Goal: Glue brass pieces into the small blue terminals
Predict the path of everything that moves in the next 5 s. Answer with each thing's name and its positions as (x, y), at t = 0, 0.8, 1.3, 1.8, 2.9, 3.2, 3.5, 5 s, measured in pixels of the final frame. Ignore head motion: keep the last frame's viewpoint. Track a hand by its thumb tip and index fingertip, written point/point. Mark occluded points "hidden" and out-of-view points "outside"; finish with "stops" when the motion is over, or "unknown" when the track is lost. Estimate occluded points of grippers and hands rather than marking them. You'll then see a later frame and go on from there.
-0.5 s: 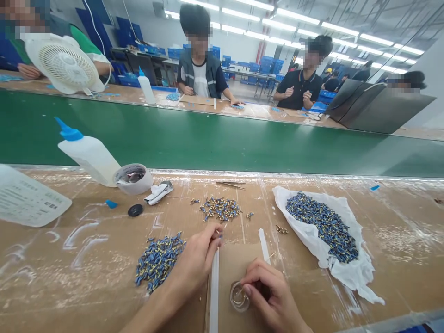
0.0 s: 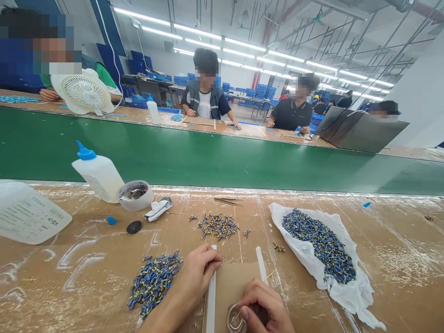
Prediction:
wooden toothpick applicator: (237, 316) (236, 312) (237, 312) (237, 314) (245, 317) (258, 272) (246, 267) (244, 268)
left hand: (218, 261)/(222, 269) (202, 270)/(214, 268) (204, 265)/(209, 269) (212, 264)/(215, 267) (238, 282)/(237, 281) (238, 280)/(237, 280) (240, 279)/(238, 279) (240, 280)/(240, 282)
right hand: (243, 311)/(239, 312) (242, 310)/(239, 309) (243, 309)/(240, 309) (245, 309)/(242, 310) (255, 315)/(251, 315) (267, 270)/(263, 269) (256, 265)/(253, 261) (251, 271)/(250, 268)

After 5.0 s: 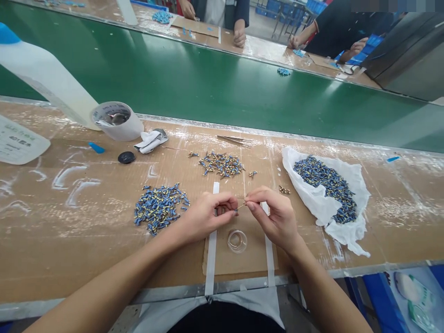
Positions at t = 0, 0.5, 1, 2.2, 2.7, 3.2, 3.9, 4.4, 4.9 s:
wooden toothpick applicator: (243, 204) (244, 210) (254, 208) (248, 210) (242, 209) (240, 211) (238, 237) stops
small brass piece: hidden hidden hidden hidden hidden hidden hidden (280, 188) (278, 177)
left hand: (237, 214)/(236, 215) (235, 218)/(236, 219) (235, 214)/(234, 216) (234, 216)/(234, 217) (232, 216)/(235, 217) (232, 218)/(234, 218) (232, 213)/(231, 213) stops
right hand: (249, 207)/(249, 205) (250, 213)/(251, 212) (267, 208)/(265, 205) (259, 212)/(256, 209) (251, 214)/(248, 210) (248, 215)/(244, 211) (255, 250)/(250, 229) (284, 191)/(280, 186) (279, 179)/(281, 179)

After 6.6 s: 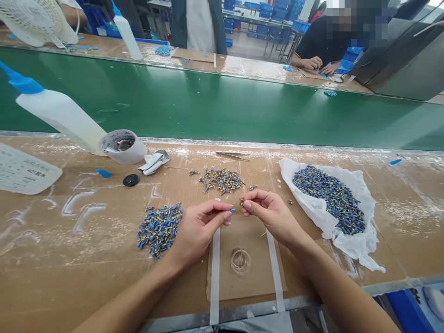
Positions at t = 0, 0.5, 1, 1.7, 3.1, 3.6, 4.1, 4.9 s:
small blue terminal: (232, 211) (231, 211) (231, 211) (231, 215) (231, 214) (232, 218) (232, 222) (233, 222)
small brass piece: (242, 202) (236, 205) (236, 206) (235, 210) (236, 210) (234, 213) (234, 219) (235, 219)
left hand: (231, 214)/(233, 210) (227, 217)/(229, 215) (229, 217)/(231, 216) (229, 218)/(227, 222) (228, 218)/(227, 224) (229, 223)/(227, 226) (230, 226)/(225, 232) (231, 227)/(228, 231)
right hand: (245, 206)/(241, 204) (240, 209)/(236, 209) (239, 211)/(236, 210) (238, 218)/(236, 218) (239, 217)/(236, 213) (238, 219)/(236, 219) (238, 223)/(238, 224) (238, 223)/(239, 224)

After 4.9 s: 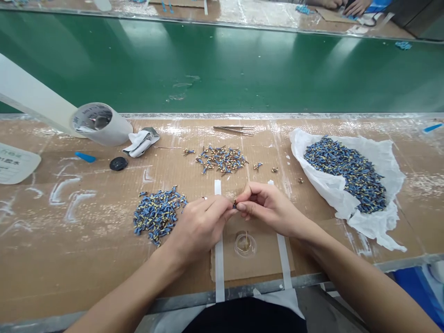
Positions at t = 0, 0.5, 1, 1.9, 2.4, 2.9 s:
small brass piece: (235, 202) (236, 194) (237, 193) (236, 200) (240, 200) (243, 194)
left hand: (232, 211)/(228, 215) (231, 204)/(229, 201) (229, 204)/(229, 209) (228, 209)/(226, 216) (233, 206)/(223, 217) (235, 206)/(228, 219)
right hand: (238, 207)/(241, 207) (240, 200)/(235, 199) (240, 198)/(236, 200) (238, 202)/(242, 210) (247, 194)/(243, 209) (244, 196)/(254, 209)

